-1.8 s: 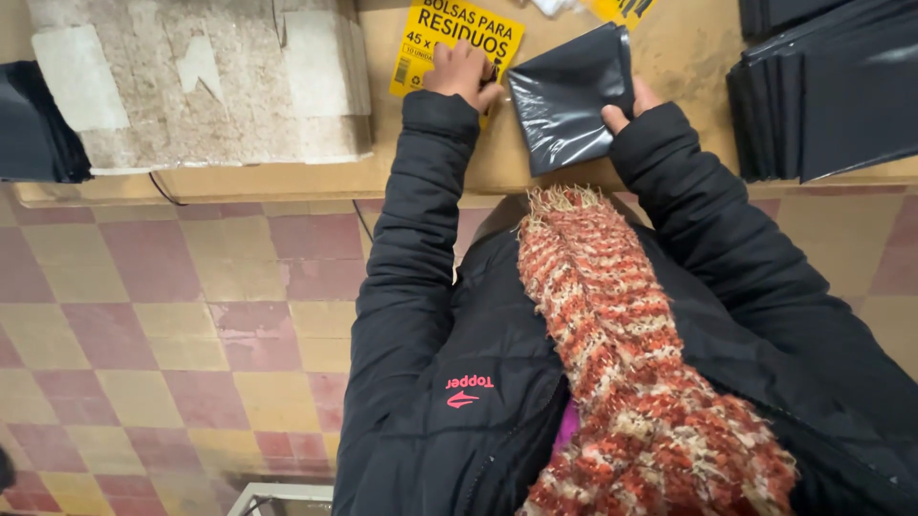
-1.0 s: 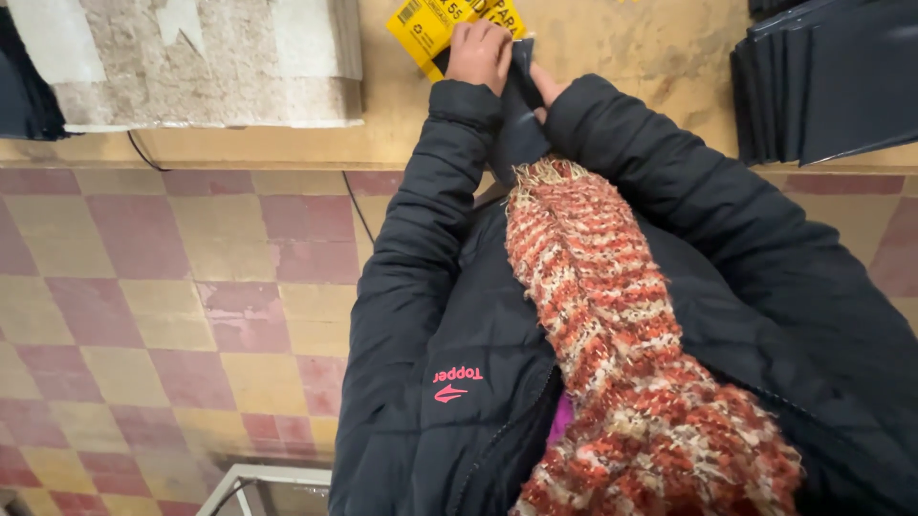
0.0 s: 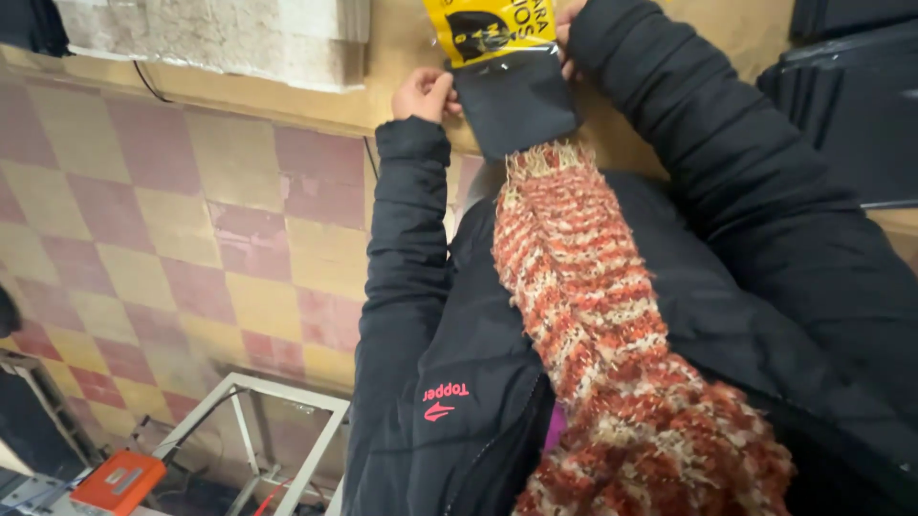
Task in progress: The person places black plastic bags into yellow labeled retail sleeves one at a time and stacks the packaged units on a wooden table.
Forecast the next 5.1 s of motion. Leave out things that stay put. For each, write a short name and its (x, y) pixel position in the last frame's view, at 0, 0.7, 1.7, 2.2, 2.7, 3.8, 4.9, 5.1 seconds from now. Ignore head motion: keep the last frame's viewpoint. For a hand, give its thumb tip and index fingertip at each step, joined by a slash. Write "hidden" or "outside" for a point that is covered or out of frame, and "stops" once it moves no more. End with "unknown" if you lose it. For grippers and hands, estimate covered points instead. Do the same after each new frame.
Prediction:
yellow labeled retail sleeve: (491, 20) (543, 25) (596, 24) outside stops
folded black plastic bags: (514, 97) (559, 95) (556, 51) hidden hidden hidden hidden hidden
folded black plastic bags: hidden hidden hidden hidden hidden (659, 42) (686, 36) (704, 44)
left hand: (445, 79)/(444, 77) (497, 77)/(499, 82) (490, 52)/(498, 86) (443, 78)/(445, 84) outside outside outside outside
right hand: (554, 34)/(550, 49) (605, 45)/(605, 43) outside/(704, 4) unknown

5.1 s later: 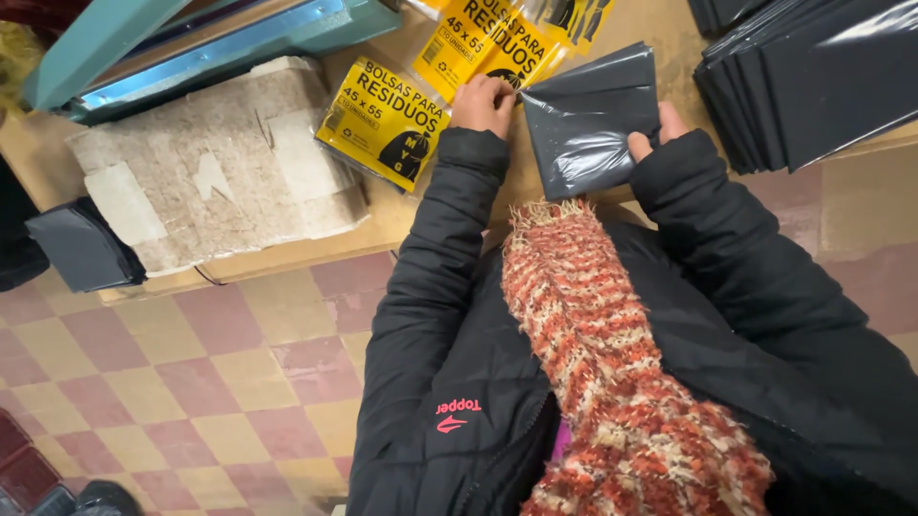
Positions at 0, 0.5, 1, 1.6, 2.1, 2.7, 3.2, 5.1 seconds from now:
yellow labeled retail sleeve: (485, 47) (494, 58) (490, 62) (494, 85) (516, 93) (527, 85) (531, 128) (377, 79)
folded black plastic bags: (591, 120) (548, 142) (536, 141) (527, 141) (534, 153) (547, 148) (550, 174) hidden
yellow labeled retail sleeve: hidden hidden hidden (455, 80) (455, 80) (455, 80) (455, 80) (502, 66)
left hand: (508, 95)/(507, 93) (529, 108)/(521, 87) (524, 89)/(527, 80) (470, 154)/(457, 131) (469, 137)/(467, 136) (484, 142)/(490, 143) (494, 178)/(491, 179) (489, 88)/(478, 69)
right hand: (630, 133)/(633, 109) (577, 154)/(583, 125) (538, 152)/(529, 116) (556, 85)/(555, 63) (577, 105)/(577, 108) (590, 100)/(587, 98) (596, 140)/(596, 143) outside

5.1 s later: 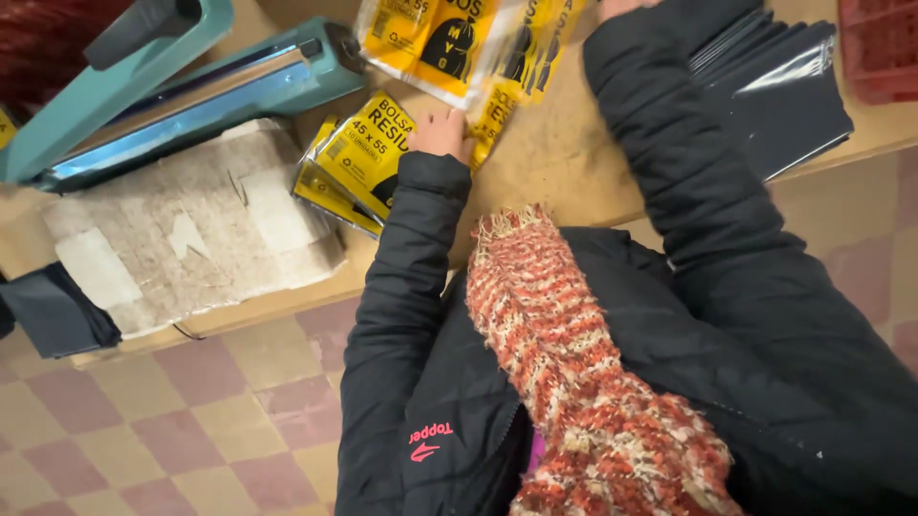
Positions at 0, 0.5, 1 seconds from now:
yellow labeled retail sleeve: (480, 118) (496, 105) (438, 85)
left hand: (470, 137)/(459, 121) (456, 111)/(446, 96) (463, 116)/(458, 110)

